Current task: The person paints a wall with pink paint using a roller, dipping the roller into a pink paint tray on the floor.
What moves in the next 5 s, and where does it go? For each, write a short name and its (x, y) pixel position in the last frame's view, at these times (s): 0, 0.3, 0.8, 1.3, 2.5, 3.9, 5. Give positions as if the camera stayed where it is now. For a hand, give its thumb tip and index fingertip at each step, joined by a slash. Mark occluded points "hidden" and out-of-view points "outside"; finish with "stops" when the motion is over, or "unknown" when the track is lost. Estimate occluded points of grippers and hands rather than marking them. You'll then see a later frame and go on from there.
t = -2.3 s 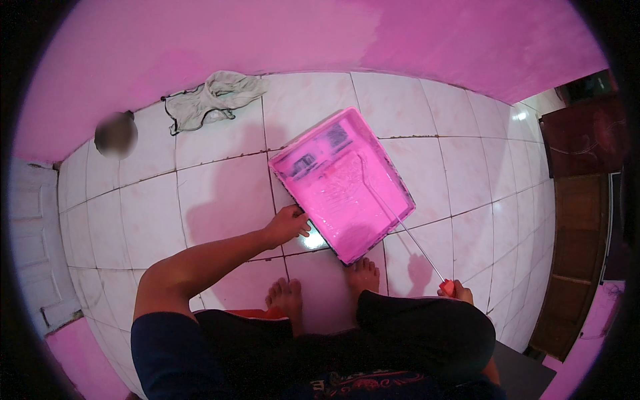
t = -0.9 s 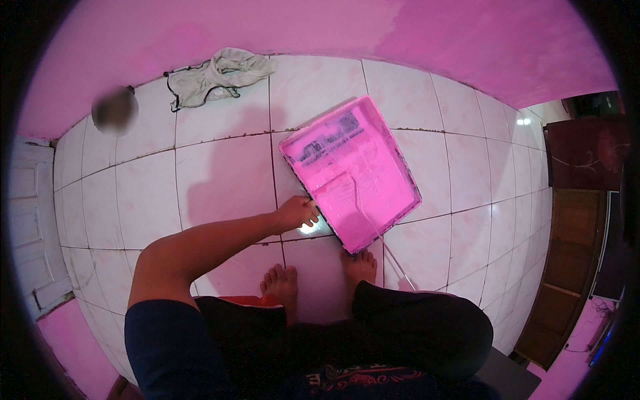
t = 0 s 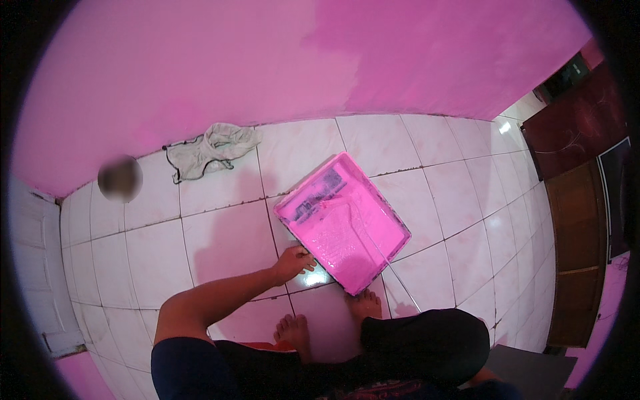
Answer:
pink paint tray: (343, 223) (343, 222) (308, 242) stops
paint roller with orange handle: (386, 263) (394, 254) (383, 180) (371, 186) (391, 172) (376, 184) (377, 185)
left hand: (315, 256)/(313, 259) (315, 252)/(314, 257) (261, 270)/(258, 262) (258, 299)/(247, 261) unknown
right hand: (349, 299)/(353, 292) (351, 302)/(352, 292) (402, 269)/(402, 264) (392, 242)/(388, 253) (412, 230)/(407, 243) (394, 225)/(390, 238) (396, 224)/(393, 238)

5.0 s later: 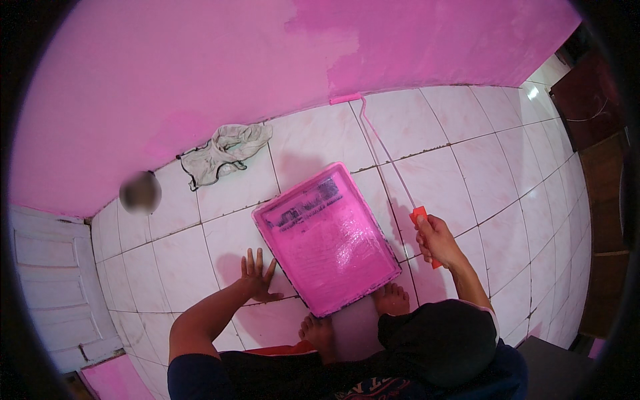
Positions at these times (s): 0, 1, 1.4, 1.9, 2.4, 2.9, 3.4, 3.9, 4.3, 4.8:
paint roller with orange handle: (396, 172) (419, 164) (421, 164) (444, 166) (443, 159) (454, 155) (469, 155) (467, 152) (470, 141) (398, 142)
right hand: (420, 215)/(418, 231) (444, 206)/(442, 222) (444, 202)/(442, 219) (466, 208)/(462, 223) (464, 195)/(461, 212) (478, 190)/(474, 207) (492, 185)/(489, 202) (488, 179)/(488, 196) (491, 203)/(482, 218) (414, 222)/(408, 230)

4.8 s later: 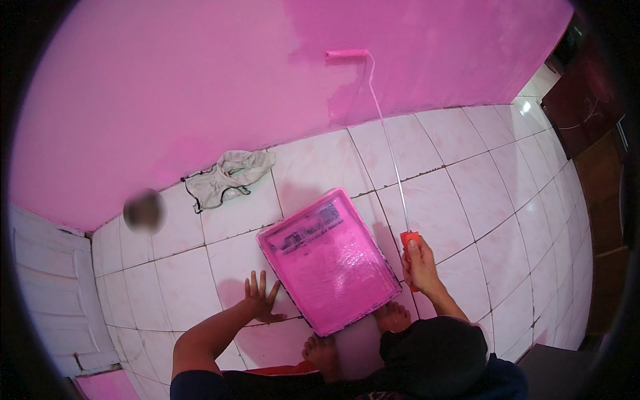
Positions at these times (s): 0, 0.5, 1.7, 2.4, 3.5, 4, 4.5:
paint roller with orange handle: (395, 166) (388, 188) (398, 184) (400, 180) (395, 184) (380, 145) (389, 188)
right hand: (413, 241)/(407, 249) (407, 246)/(404, 258) (417, 242)/(414, 255) (419, 239)/(414, 249) (416, 250)/(413, 264) (398, 236)/(397, 240) (410, 254)/(408, 263)

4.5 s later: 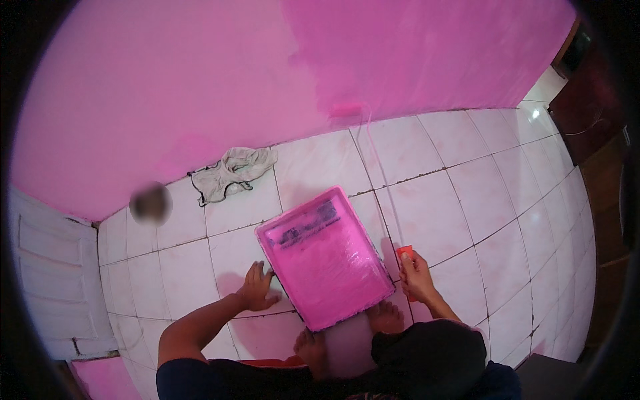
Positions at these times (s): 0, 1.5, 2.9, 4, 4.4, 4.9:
pink paint tray: (325, 258) (318, 259) (295, 240) (277, 263) stops
paint roller with orange handle: (386, 188) (382, 229) (420, 317) (373, 209) (372, 202) (373, 197)
left hand: (280, 298)/(274, 271) (270, 273)/(268, 269) (269, 253)/(268, 254) (234, 318)/(224, 280) stops
right hand: (405, 254)/(403, 263) (442, 313)/(451, 309) (475, 385)/(486, 376) (394, 262)/(394, 274) (394, 248)/(392, 265) (396, 240)/(394, 259)

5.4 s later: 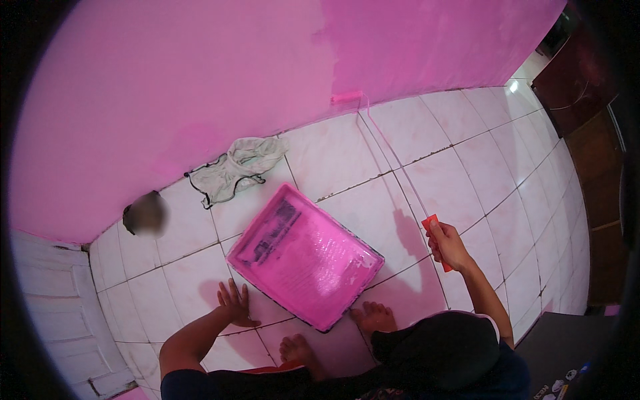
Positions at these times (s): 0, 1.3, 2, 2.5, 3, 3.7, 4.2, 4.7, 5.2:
paint roller with orange handle: (402, 170) (383, 180) (382, 184) (389, 172) (390, 177) (395, 178) (388, 170) (375, 172) (391, 137)
right hand: (433, 219)/(429, 238) (411, 224)/(411, 243) (412, 238)/(410, 253) (422, 222)/(419, 241) (414, 228)/(413, 245) (425, 228)/(423, 247) (425, 228)/(420, 248) (403, 236)/(398, 252) (426, 222)/(421, 239)

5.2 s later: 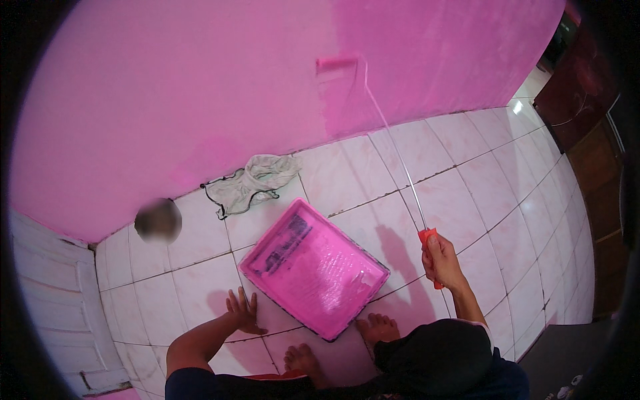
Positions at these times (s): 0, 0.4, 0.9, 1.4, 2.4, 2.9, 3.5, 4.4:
paint roller with orange handle: (399, 157) (388, 179) (387, 155) (364, 163) (389, 127) (381, 138) (412, 8) outside
left hand: (270, 333)/(254, 294) (271, 332)/(255, 293) (271, 333)/(255, 294) (271, 332)/(255, 293) (271, 328)/(258, 306) (308, 337)/(302, 334) (317, 339)/(307, 335) (320, 345)/(328, 332)
right hand: (431, 235)/(425, 251) (410, 244)/(407, 257) (412, 236)/(409, 245) (385, 244)/(380, 253) (413, 217)/(409, 231) (403, 223)/(399, 238) (438, 112)/(424, 148) (425, 7)/(414, 53)

